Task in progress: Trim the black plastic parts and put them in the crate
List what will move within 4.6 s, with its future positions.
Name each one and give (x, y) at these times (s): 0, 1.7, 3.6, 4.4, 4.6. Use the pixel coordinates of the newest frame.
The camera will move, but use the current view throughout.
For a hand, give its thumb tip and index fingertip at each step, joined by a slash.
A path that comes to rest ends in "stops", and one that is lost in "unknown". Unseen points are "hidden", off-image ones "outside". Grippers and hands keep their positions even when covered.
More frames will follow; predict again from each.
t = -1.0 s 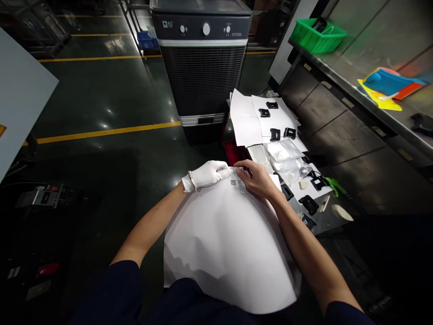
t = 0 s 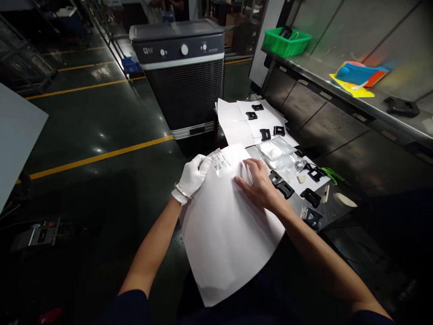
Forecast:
large white paper sheet: (227, 221) (252, 225) (255, 188) (251, 175) (254, 177)
left hand: (210, 159)/(209, 166) (220, 185)/(222, 192) (216, 188)/(221, 190) unknown
right hand: (237, 179)/(242, 163) (231, 193)/(227, 193) (221, 199)/(221, 203) (236, 193)/(236, 196) (222, 193)/(228, 195)

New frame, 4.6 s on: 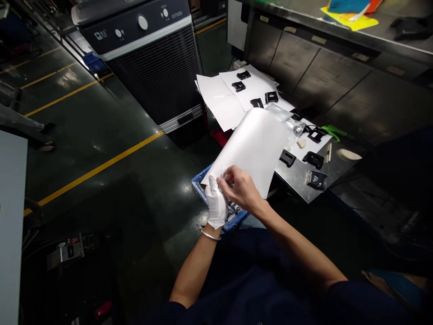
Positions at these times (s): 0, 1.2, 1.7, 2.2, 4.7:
large white paper sheet: (250, 153) (248, 150) (250, 146) (248, 149) (237, 203)
left hand: (212, 174)/(223, 171) (209, 172)/(218, 169) (206, 168)/(215, 163) (203, 170)/(212, 166) (208, 188)/(209, 189)
right hand: (221, 178)/(227, 178) (221, 173)/(224, 178) (218, 174)/(214, 172) (222, 174)/(213, 178) (255, 216)/(258, 221)

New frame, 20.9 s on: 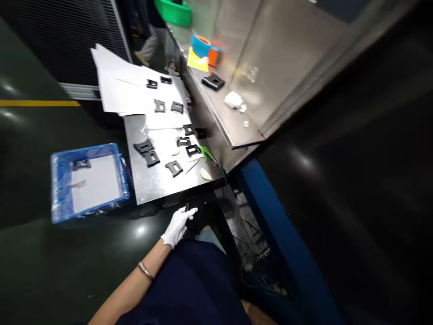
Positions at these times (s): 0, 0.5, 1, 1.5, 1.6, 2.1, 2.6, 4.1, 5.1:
black plastic part: (187, 209) (148, 192) (132, 163) (128, 148) (131, 149) (127, 157) (125, 156) (122, 155) (115, 148)
slim metal trimming knife: (192, 166) (192, 166) (182, 157) (160, 139) (151, 140) (138, 144) (138, 144) (138, 144) (136, 133)
left hand: (198, 210)/(195, 209) (156, 191)/(151, 189) (140, 161)/(135, 157) (137, 148)/(132, 140) (138, 149)/(134, 140) (134, 156)/(133, 148) (133, 156)/(134, 148) (131, 153)/(132, 147) (126, 148)/(123, 142)

